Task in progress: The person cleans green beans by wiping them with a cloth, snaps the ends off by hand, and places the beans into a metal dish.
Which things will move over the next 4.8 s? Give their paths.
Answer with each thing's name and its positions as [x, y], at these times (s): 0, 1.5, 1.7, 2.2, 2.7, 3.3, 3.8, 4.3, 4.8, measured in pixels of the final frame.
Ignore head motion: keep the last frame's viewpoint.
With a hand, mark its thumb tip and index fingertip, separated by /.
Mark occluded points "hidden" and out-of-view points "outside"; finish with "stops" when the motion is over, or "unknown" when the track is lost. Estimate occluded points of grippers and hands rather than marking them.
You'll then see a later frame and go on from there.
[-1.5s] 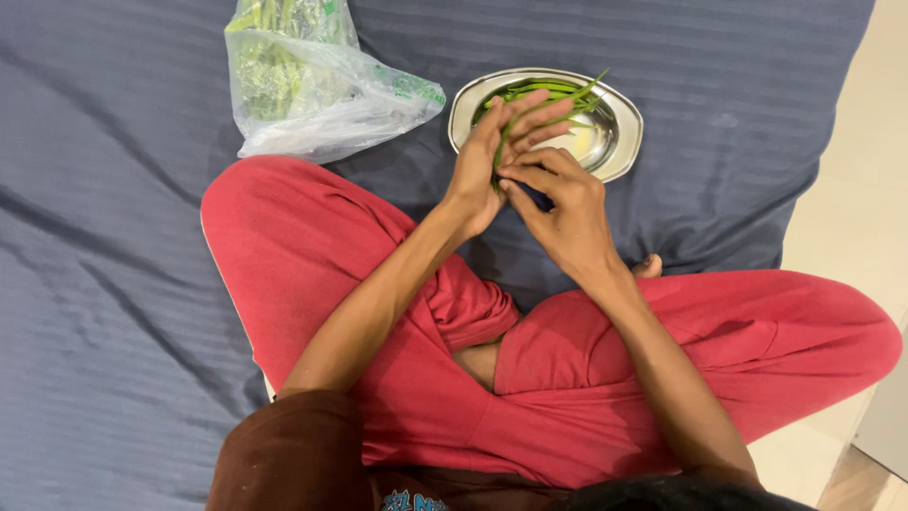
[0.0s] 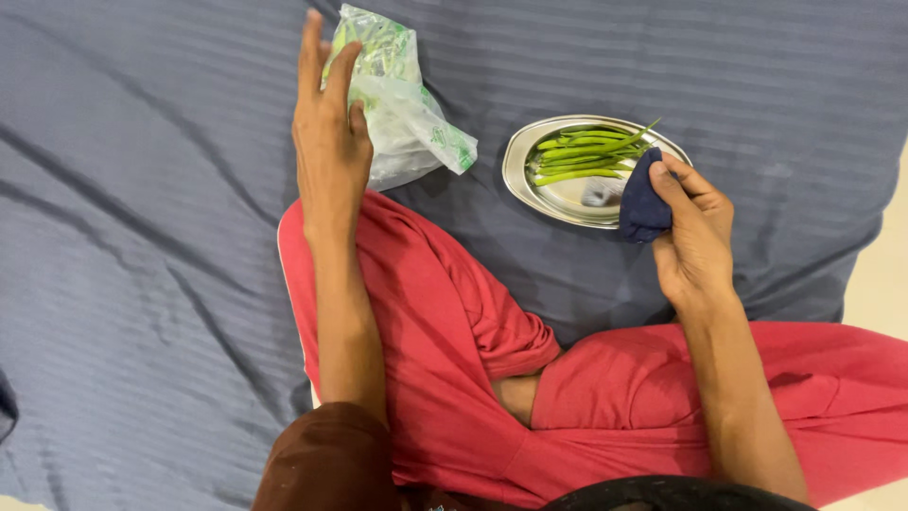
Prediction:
clear plastic bag of green beans: [394, 102] [367, 85] [376, 89] [353, 81] [361, 89] [375, 88] [358, 90] [340, 91] [380, 94]
green bean: hidden hidden hidden hidden hidden hidden [332, 78] [226, 113] [414, 140]
left hand: [358, 107]/[363, 59] [394, 113]/[341, 21] [409, 131]/[351, 14] [337, 85]/[329, 90] [351, 108]/[341, 91] [396, 109]/[370, 105] [347, 83]/[328, 81] [156, 109]/[172, 87] [400, 37]/[394, 29]
right hand: [661, 167]/[655, 155] [649, 171]/[647, 155] [646, 172]/[644, 156] [649, 174]/[644, 157] [645, 175]/[641, 159] [643, 177]/[637, 162] [652, 177]/[644, 162] [672, 174]/[669, 152] [671, 173]/[664, 154]

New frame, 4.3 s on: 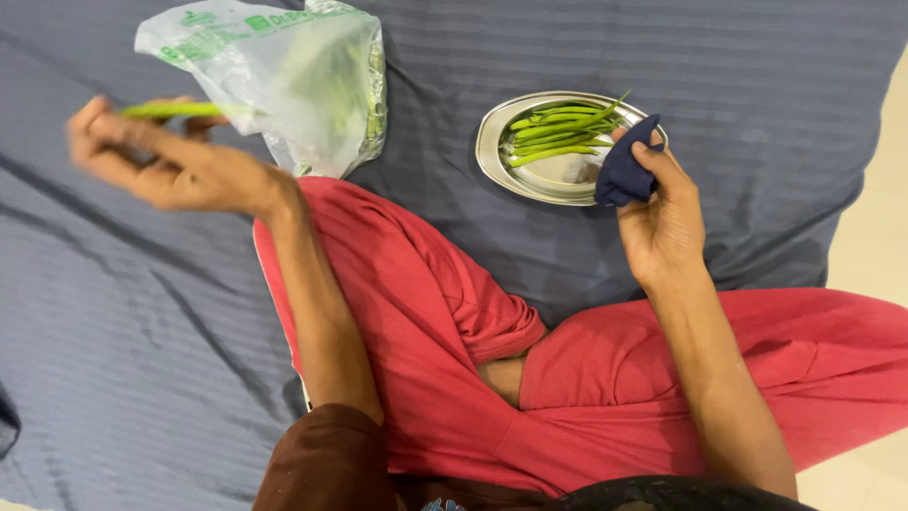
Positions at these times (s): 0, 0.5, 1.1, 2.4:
clear plastic bag of green beans: [301, 82] [345, 84] [324, 102] [324, 102]
dark blue cloth: [626, 168] [628, 175] [610, 177] [538, 195]
green bean: [177, 109] [378, 128] [534, 143] [531, 138]
left hand: [99, 108]/[116, 84] [356, 22]/[349, 14] [531, 95]/[548, 92] [539, 115]/[574, 78]
right hand: [645, 148]/[641, 127] [644, 147]/[637, 129] [611, 162]/[630, 124] [525, 202]/[515, 171]

